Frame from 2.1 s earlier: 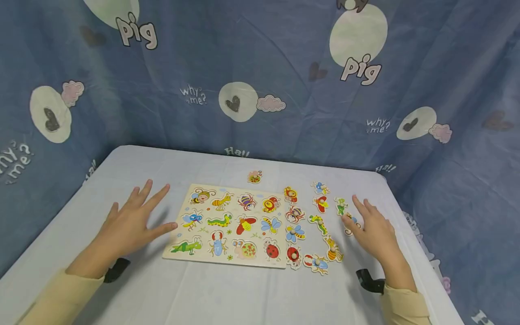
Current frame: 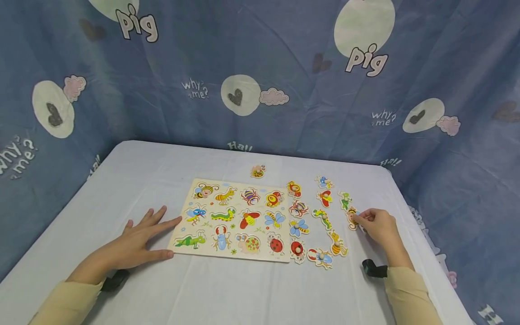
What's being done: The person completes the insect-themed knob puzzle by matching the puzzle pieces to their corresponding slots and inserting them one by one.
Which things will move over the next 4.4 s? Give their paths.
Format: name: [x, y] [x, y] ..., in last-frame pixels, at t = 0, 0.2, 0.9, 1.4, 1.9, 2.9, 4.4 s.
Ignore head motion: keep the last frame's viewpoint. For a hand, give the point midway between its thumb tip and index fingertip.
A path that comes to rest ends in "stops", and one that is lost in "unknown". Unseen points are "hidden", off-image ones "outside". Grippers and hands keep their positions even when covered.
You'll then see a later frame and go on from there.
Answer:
bee puzzle piece: [353, 218] [353, 217] [356, 218] [357, 214] [350, 208] [318, 192] [249, 183]
right hand: [347, 218] [347, 218] [349, 220] [350, 216] [343, 211] [311, 196] [243, 187]

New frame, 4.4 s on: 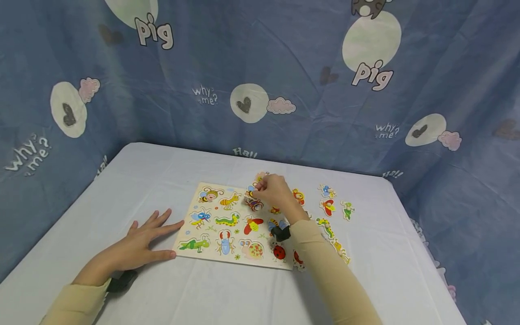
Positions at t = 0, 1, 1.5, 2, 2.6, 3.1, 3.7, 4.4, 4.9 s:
bee puzzle piece: [254, 189] [223, 196] [215, 198] [209, 196] stops
right hand: [248, 192] [217, 200] [211, 201] [206, 197] [201, 195] [200, 195] [200, 195] [200, 193] [216, 186]

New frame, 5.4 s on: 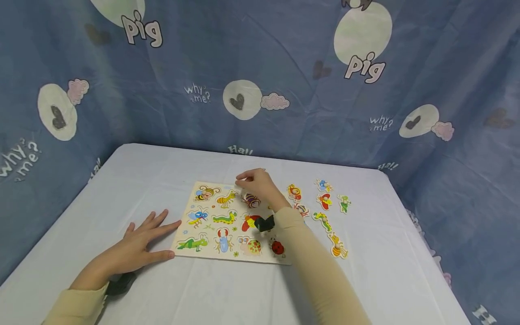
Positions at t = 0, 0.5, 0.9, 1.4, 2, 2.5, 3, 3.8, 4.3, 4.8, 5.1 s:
right hand: [229, 181] [249, 178] [262, 182] [286, 199] [311, 229] [326, 248] [326, 254] [326, 257] [326, 254] [328, 248] [328, 244]

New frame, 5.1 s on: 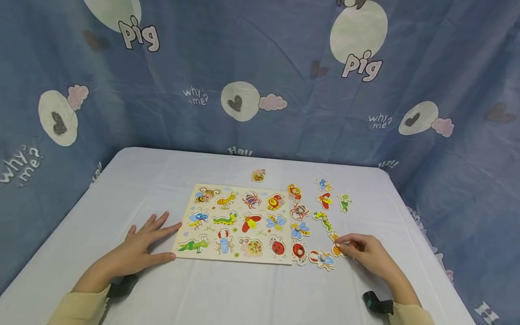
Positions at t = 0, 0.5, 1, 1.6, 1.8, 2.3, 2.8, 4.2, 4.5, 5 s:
orange ant puzzle piece: [337, 246] [337, 247] [339, 247] [340, 243] [339, 240] [329, 225] [317, 217] [271, 198] [263, 196] [247, 195]
right hand: [328, 243] [328, 243] [328, 244] [331, 238] [330, 235] [321, 222] [309, 213] [263, 194] [255, 192] [240, 192]

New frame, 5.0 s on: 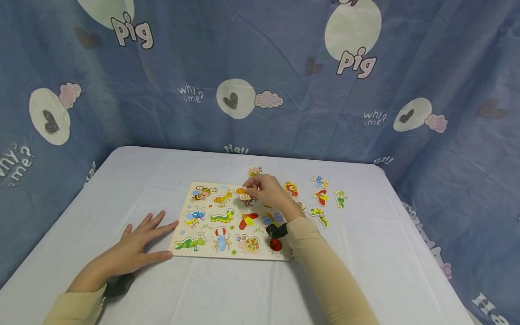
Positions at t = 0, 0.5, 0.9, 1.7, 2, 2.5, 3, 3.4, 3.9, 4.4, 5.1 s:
orange ant puzzle piece: [244, 193] [234, 195] [226, 198] stops
right hand: [237, 189] [227, 191] [219, 195] [214, 198] [214, 198] [214, 199] [214, 198] [214, 198] [224, 193] [237, 190] [258, 188]

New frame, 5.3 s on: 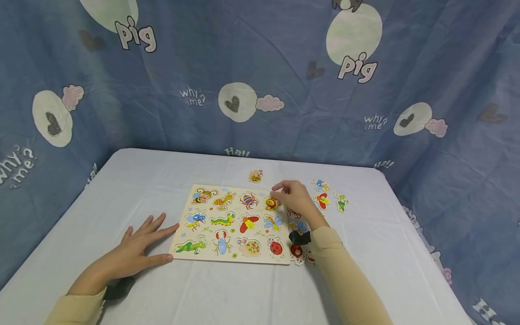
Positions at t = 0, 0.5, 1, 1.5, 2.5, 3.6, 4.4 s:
right hand: [264, 192] [278, 198] [288, 206] stops

